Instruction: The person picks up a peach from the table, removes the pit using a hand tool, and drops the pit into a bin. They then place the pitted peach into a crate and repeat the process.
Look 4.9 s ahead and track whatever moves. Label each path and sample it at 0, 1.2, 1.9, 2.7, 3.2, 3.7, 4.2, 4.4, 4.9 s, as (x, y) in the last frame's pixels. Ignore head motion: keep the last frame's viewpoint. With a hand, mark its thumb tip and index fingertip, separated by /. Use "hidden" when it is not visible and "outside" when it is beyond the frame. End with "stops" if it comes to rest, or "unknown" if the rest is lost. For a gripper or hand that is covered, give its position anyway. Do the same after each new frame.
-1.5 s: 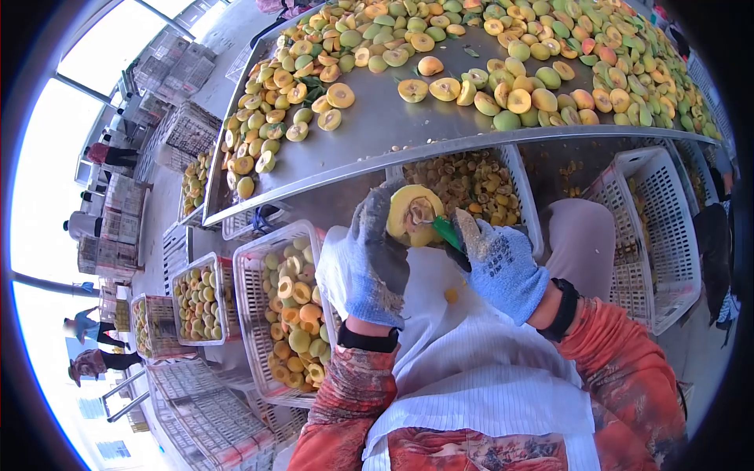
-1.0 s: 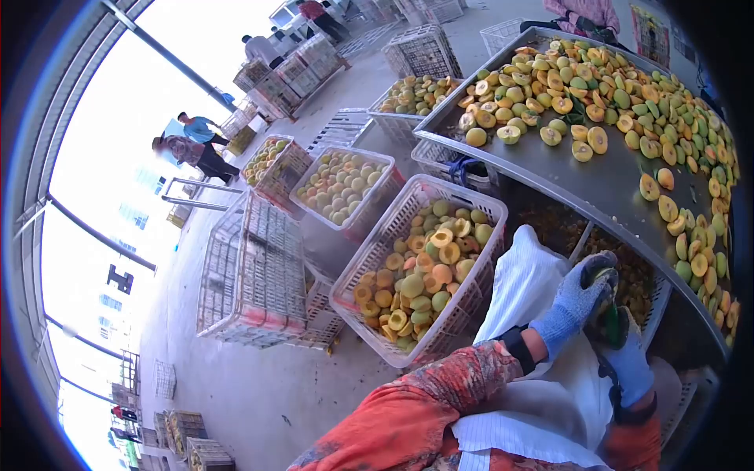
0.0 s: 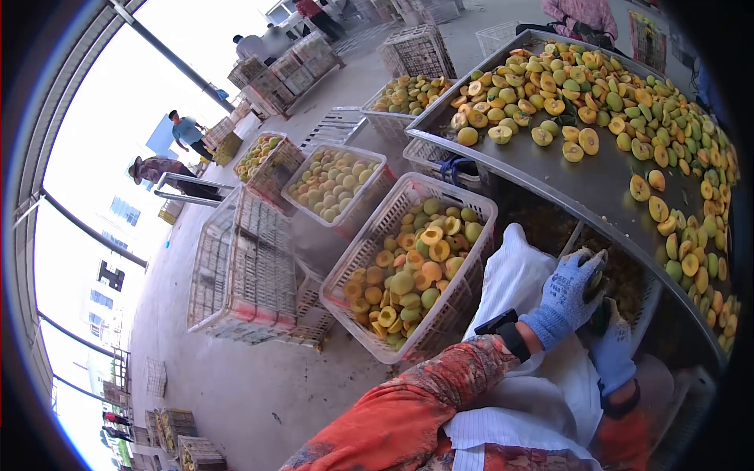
yellow peach half: (595, 280) (612, 296) (626, 289) (610, 291) (617, 291) (604, 289) (609, 292) (620, 296) (630, 280)
left hand: (598, 288)/(599, 254) (615, 283)/(617, 268) (629, 278)/(631, 253) (616, 265)/(619, 251) (621, 276)/(624, 261) (612, 267)/(613, 260) (617, 266)/(617, 265) (631, 270)/(631, 265) (638, 250)/(639, 259)
right hand: (582, 327)/(590, 306) (587, 345)/(603, 319) (603, 338)/(617, 305) (591, 340)/(591, 335) (583, 337)/(584, 330) (582, 331)/(586, 324) (577, 329)/(593, 321) (592, 337)/(593, 331) (597, 325)/(614, 308)

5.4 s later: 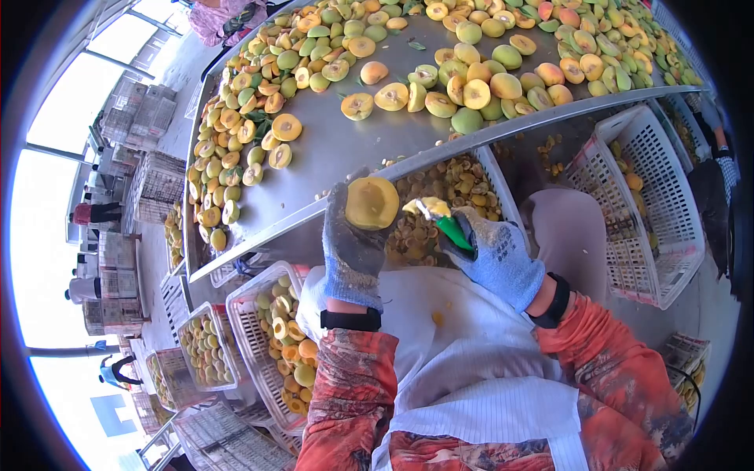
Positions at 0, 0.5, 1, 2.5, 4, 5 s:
green-handled pitting tool: (451, 231) (411, 262) (436, 292) (408, 268) (411, 264) (429, 287)
yellow peach half: (371, 204) (365, 242) (383, 263) (277, 330) (297, 325) hidden
left hand: (336, 186)/(363, 175) (336, 250)/(343, 220) (392, 280)/(376, 257) (295, 347)/(273, 336) (340, 401)/(327, 391) (297, 357)/(294, 347)
right hand: (453, 248)/(456, 215) (405, 270)/(403, 259) (426, 306)/(421, 286) (402, 282)/(400, 264) (406, 283)/(406, 261) (449, 311)/(434, 247)

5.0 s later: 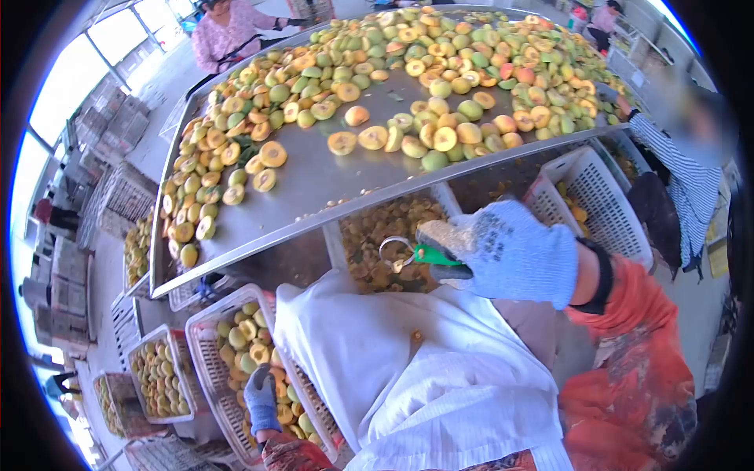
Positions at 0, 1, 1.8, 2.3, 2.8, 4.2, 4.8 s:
green-handled pitting tool: (431, 254) (549, 88) hidden hidden hidden (454, 135) (445, 258)
orange-yellow peach half: (342, 142) (342, 142) (342, 142) (342, 142) (342, 142) (342, 155) (423, 241)
left hand: (268, 379)/(264, 368) (272, 375)/(268, 361) (286, 378)/(280, 365) unknown
right hand: (448, 274)/(435, 223) (553, 135)/(533, 62) (714, 237)/(700, 139) unknown

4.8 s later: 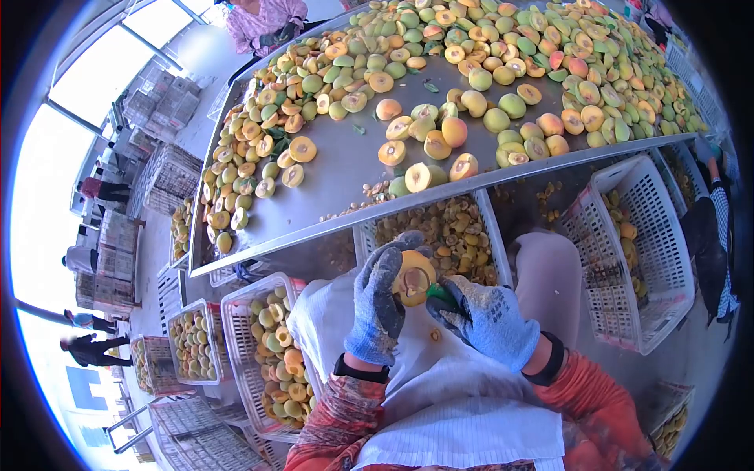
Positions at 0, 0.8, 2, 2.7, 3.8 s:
green-handled pitting tool: (439, 294) (430, 309) (439, 295) (443, 276) (444, 258)
orange-yellow peach half: (411, 278) (414, 288) (427, 256) (431, 246) (424, 250)
left hand: (392, 256)/(409, 238) (404, 272)/(405, 254) (401, 240)/(404, 232) (426, 222)/(426, 218) (429, 255)/(414, 223)
right hand: (438, 312)/(447, 288) (431, 318)/(429, 308) (450, 322)/(451, 292) (448, 311)/(439, 297) (440, 265)/(437, 254)

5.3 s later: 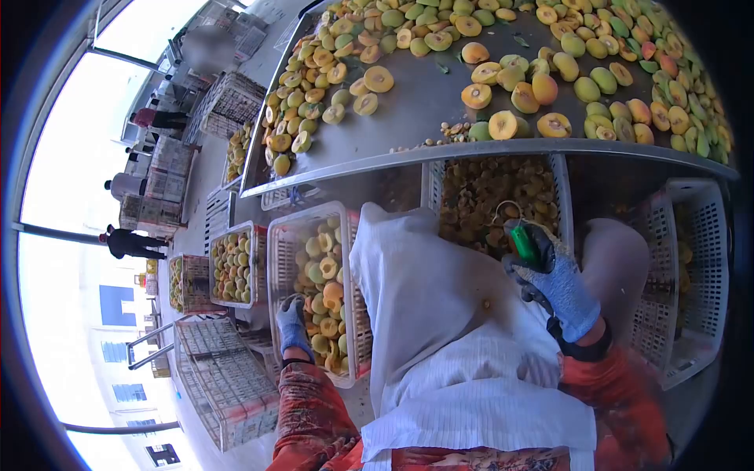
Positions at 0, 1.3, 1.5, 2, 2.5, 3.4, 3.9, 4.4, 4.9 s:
green-handled pitting tool: (521, 240) (497, 263) (476, 271) (477, 271) (501, 263) (527, 228) (550, 218) (525, 246) (494, 280)
yellow peach half: (503, 125) (461, 218) (456, 243) (455, 250) (489, 237) hidden hidden hidden hidden
orange-yellow peach half: (476, 95) (476, 95) (476, 95) (476, 95) (476, 95) (476, 95) (492, 68) (450, 176) (472, 265)
left hand: (300, 295)/(299, 290) (460, 197)/(472, 181) (438, 203)/(472, 206) (441, 204)/(470, 214) (479, 201)/(490, 201) (321, 226)/(313, 211) (498, 106)/(485, 82) (421, 149)/(450, 134) (470, 228)/(488, 202)
right hand: (514, 266)/(517, 233) (493, 292)/(512, 253) (477, 300)/(497, 258) (478, 301)/(496, 256) (493, 294)/(503, 268) (528, 250)/(528, 245) (553, 240)/(547, 230) (519, 271)/(534, 240) (490, 308)/(511, 272)

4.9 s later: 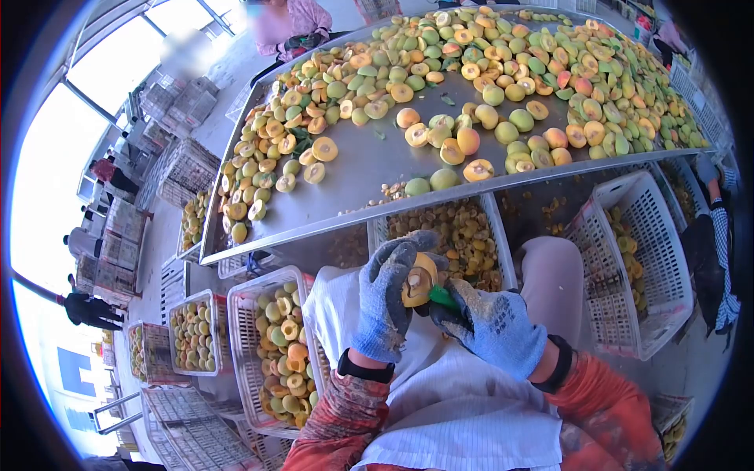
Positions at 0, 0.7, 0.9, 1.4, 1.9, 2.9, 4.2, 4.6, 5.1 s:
green-handled pitting tool: (441, 297) (444, 285) (441, 273) (451, 286) (457, 248) (465, 244) (424, 298) (432, 275) (444, 258)
orange-yellow peach half: (418, 280) (418, 263) (421, 255) (436, 260) (294, 288) hidden hidden hidden hidden
green peach half: (417, 187) (417, 187) (417, 187) (417, 187) (417, 187) (377, 179) (408, 265) (408, 254) (423, 237)
left hand: (412, 253)/(423, 235) (404, 238)/(408, 221) (411, 227)/(421, 219) (428, 227)/(436, 222) (278, 268)/(291, 263) (389, 187)/(380, 160) (403, 241)/(401, 232) (396, 227)/(406, 222) (405, 212)/(412, 207)
right hand: (442, 319)/(453, 288) (448, 303)/(448, 275) (455, 296)/(456, 267) (454, 309)/(441, 299) (453, 262)/(460, 248) (466, 262)/(473, 240) (435, 314)/(435, 279) (438, 296)/(446, 265) (439, 289)/(437, 276)

